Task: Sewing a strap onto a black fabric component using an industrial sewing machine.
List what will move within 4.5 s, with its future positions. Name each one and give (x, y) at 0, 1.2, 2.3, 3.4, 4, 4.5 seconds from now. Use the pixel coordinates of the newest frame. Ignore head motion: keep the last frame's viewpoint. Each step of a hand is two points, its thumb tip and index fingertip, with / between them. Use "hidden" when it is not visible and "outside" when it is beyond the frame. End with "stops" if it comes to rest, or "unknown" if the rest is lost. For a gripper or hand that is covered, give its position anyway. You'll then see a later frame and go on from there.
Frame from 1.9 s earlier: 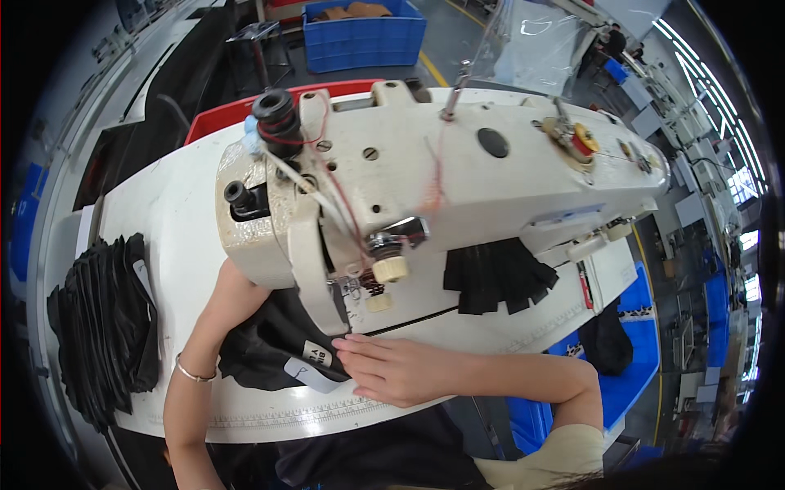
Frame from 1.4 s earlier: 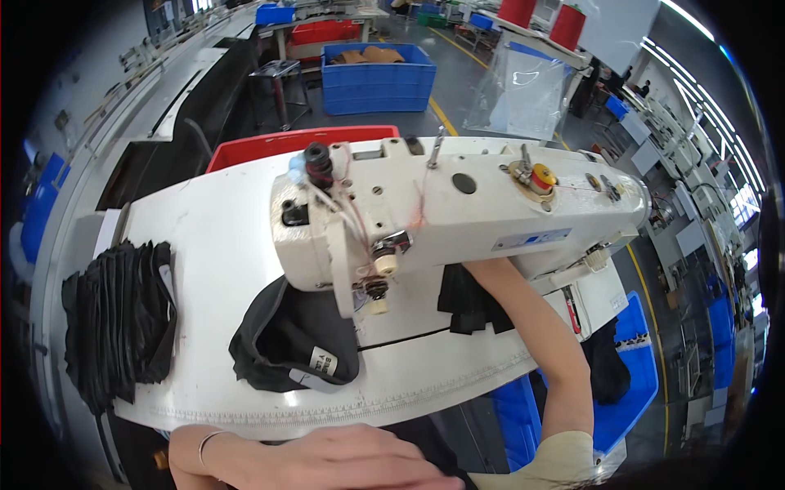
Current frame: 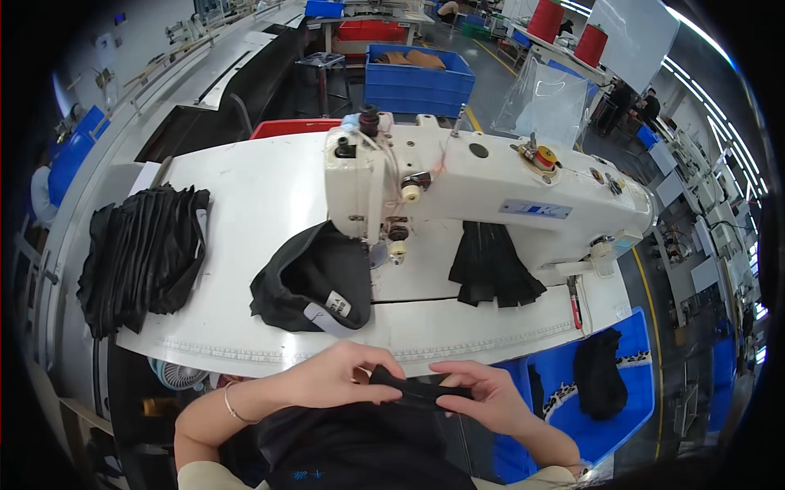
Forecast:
black fabric piece with white labels: (313, 282) (313, 282) (279, 260) (250, 269) stops
narrow black strap: (420, 390) (339, 401) (371, 337) (370, 357) (365, 352) (367, 340)
left hand: (394, 398)/(402, 384) (277, 432)/(268, 425) (344, 304)/(356, 281) (332, 303)/(348, 293) (326, 305)/(342, 296) (340, 312)/(356, 293)
right hand: (443, 402)/(430, 371) (407, 416)/(402, 390) (383, 314)/(370, 302) (367, 338)/(366, 326) (372, 331)/(368, 314) (372, 310)/(366, 298)

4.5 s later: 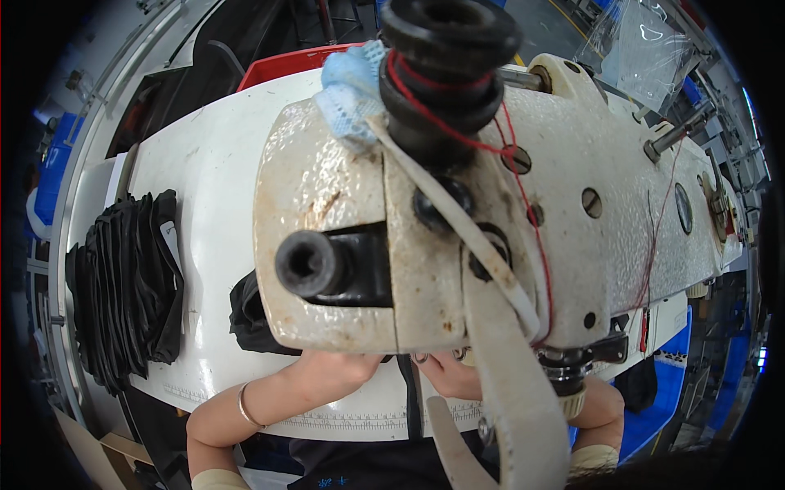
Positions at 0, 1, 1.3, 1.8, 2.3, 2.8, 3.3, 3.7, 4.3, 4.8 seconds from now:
black fabric piece with white labels: (251, 314) (256, 298) (279, 293) (274, 328) (274, 352) (269, 346) (330, 369) (330, 393) (292, 340) (350, 358)
narrow black strap: (412, 392) (409, 382) (410, 369) (406, 380) (403, 396) (406, 393) (409, 367) (414, 386) (403, 356) (410, 371)
left hand: (373, 347)/(394, 325) (364, 334)/(383, 311) (364, 349)/(369, 329) (377, 353)/(387, 332) (371, 363)/(386, 341) (378, 351)/(391, 331) (361, 459)/(362, 455) (371, 436)/(373, 428) (232, 298)/(248, 281) (376, 441)/(396, 423)
right hand: (417, 348)/(408, 333) (418, 336)/(423, 336) (451, 321)/(429, 301) (423, 351)/(409, 335) (428, 372)/(415, 359) (422, 367)/(407, 363) (422, 444)/(403, 441) (412, 469)/(398, 440) (429, 447)/(419, 430) (427, 450)/(420, 431)

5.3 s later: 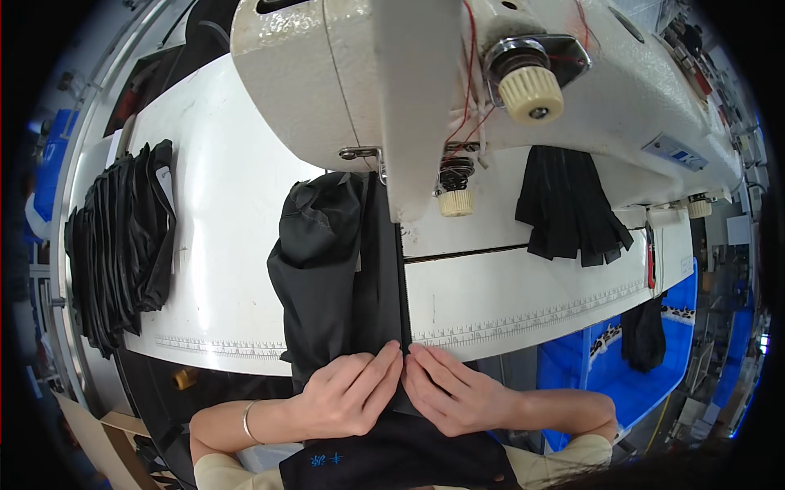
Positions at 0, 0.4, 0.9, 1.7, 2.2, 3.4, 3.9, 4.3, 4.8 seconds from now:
black fabric piece with white labels: (334, 269) (336, 271) (338, 273) hidden hidden (279, 127) (283, 292) (248, 234) (233, 246)
narrow black strap: (404, 294) (404, 295) (403, 282) (417, 299) hidden (441, 319) (395, 303) (362, 291) (384, 309)
left hand: (374, 379)/(390, 356) (376, 380)/(395, 355) (375, 379)/(398, 356) (343, 251)/(361, 227) (363, 250)/(386, 230) (361, 214)/(376, 185) (359, 341)/(394, 315) (316, 266)/(315, 224) (352, 252)/(350, 230)
right hand: (427, 395)/(416, 370) (427, 396)/(417, 372) (427, 397)/(416, 371) (409, 294)/(402, 278) (426, 271)/(421, 254) (422, 239)/(402, 217) (398, 391)/(373, 376) (359, 215)/(359, 221) (388, 269)/(370, 262)

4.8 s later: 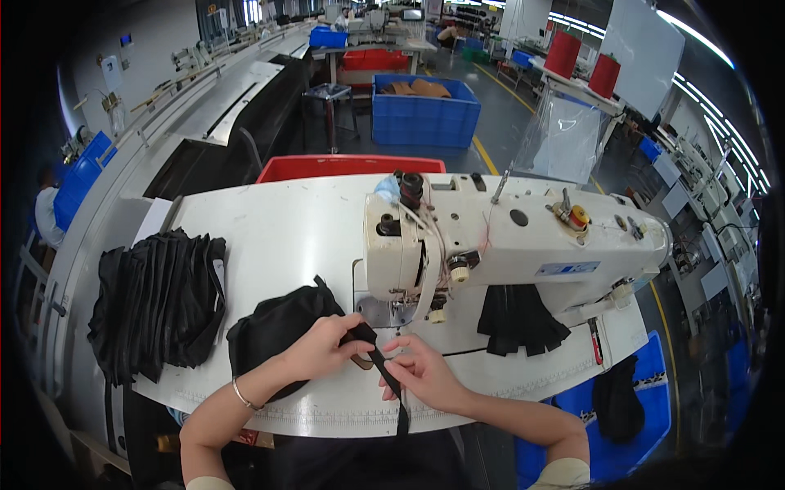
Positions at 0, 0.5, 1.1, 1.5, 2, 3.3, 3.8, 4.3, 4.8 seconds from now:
black fabric piece with white labels: (282, 333) (286, 301) (292, 294) (313, 280) (321, 310) (313, 314) (303, 296) (280, 290) (267, 302)
narrow black strap: (392, 382) (372, 368) (378, 376) (396, 363) (401, 383) (401, 383) (400, 360) (400, 366) (401, 366)
left hand: (369, 350)/(368, 336) (370, 304)/(376, 282) (360, 327)/(373, 292) (278, 340)/(284, 320) (320, 316)/(323, 294) (352, 359)/(362, 334) (365, 334)/(374, 315) (361, 342)/(374, 324) (347, 362)/(363, 343)
right hand: (391, 365)/(378, 360) (402, 353)/(389, 333) (413, 362)/(397, 344) (399, 464)/(386, 452) (338, 327)/(338, 309) (361, 383)/(361, 365) (406, 422)/(384, 387) (402, 378)/(395, 362) (401, 370)/(405, 362)

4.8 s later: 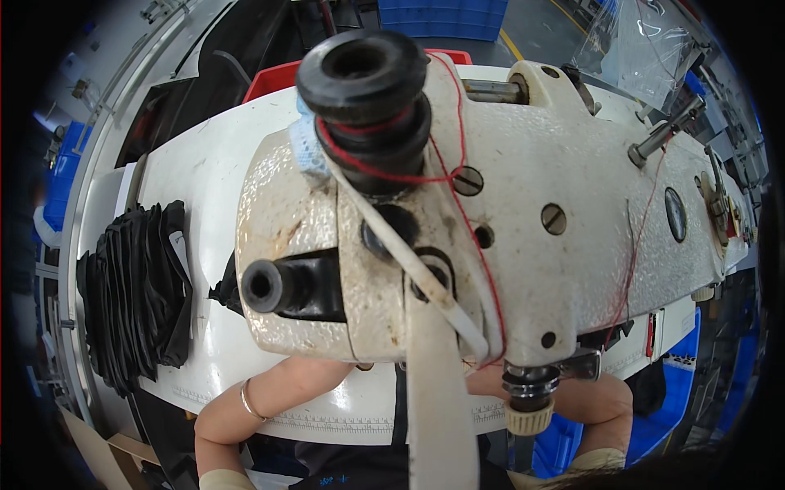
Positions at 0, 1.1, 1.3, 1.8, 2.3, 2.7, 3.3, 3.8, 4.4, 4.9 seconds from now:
black fabric piece with white labels: (228, 288) (230, 299) (231, 301) (249, 291) (246, 274) (257, 272) (257, 266) (266, 263) (277, 288) (243, 314)
narrow black strap: (401, 402) (401, 400) (401, 399) (399, 395) (385, 390) (376, 392) (376, 390) (385, 386) (392, 403) (395, 393)
left hand: (341, 346)/(359, 324) (364, 337)/(371, 323) (368, 357)/(383, 339) (370, 350)/(389, 327) (362, 346)/(381, 322) (370, 329)/(386, 309) (368, 331)/(386, 313) (373, 314)/(379, 299) (379, 343)/(393, 320) (358, 346)/(378, 325)
right hand: (412, 347)/(417, 340) (401, 350)/(406, 342) (411, 375)/(404, 356) (420, 357)/(410, 346) (408, 361)/(383, 340) (421, 362)/(396, 344) (420, 354)/(411, 338) (446, 336)/(426, 318) (420, 351)/(407, 335) (415, 373)/(404, 351)

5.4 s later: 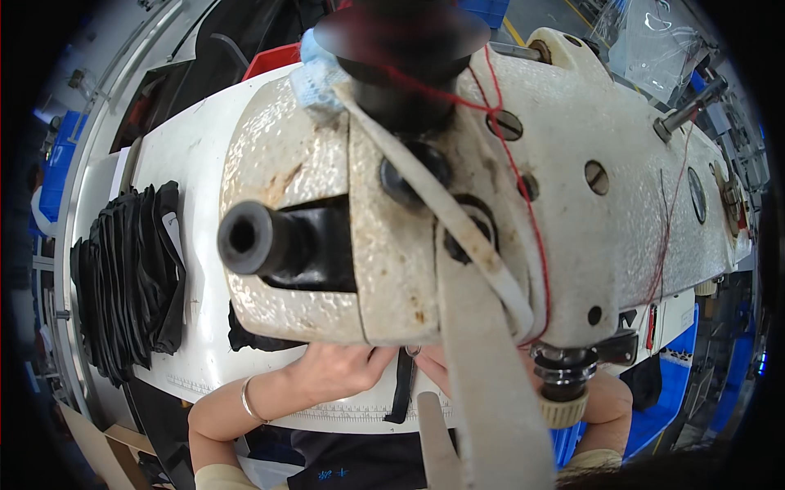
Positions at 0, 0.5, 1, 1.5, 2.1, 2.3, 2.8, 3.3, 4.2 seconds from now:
black fabric piece with white labels: (251, 336) (243, 284) (346, 332) (327, 317) (347, 332) (345, 333) (344, 340) hidden hidden
narrow black strap: (402, 386) (396, 361) (412, 344) (413, 335) (415, 334) (413, 335) (412, 335) hidden hidden
left hand: (376, 345)/(396, 327) (364, 323)/(383, 302) (368, 428)/(375, 415) (292, 397)/(333, 366) (389, 416)/(402, 398) (389, 419)/(401, 399) (389, 393)/(403, 372) (358, 325)/(375, 296) (364, 358)/(381, 331)
right hand: (424, 369)/(416, 353) (417, 346)/(411, 324) (431, 408)/(419, 398) (432, 412)/(425, 403) (438, 415)/(427, 401) (437, 419)/(428, 403) (440, 395)/(429, 377) (429, 337)/(432, 324) (439, 339)/(436, 321)

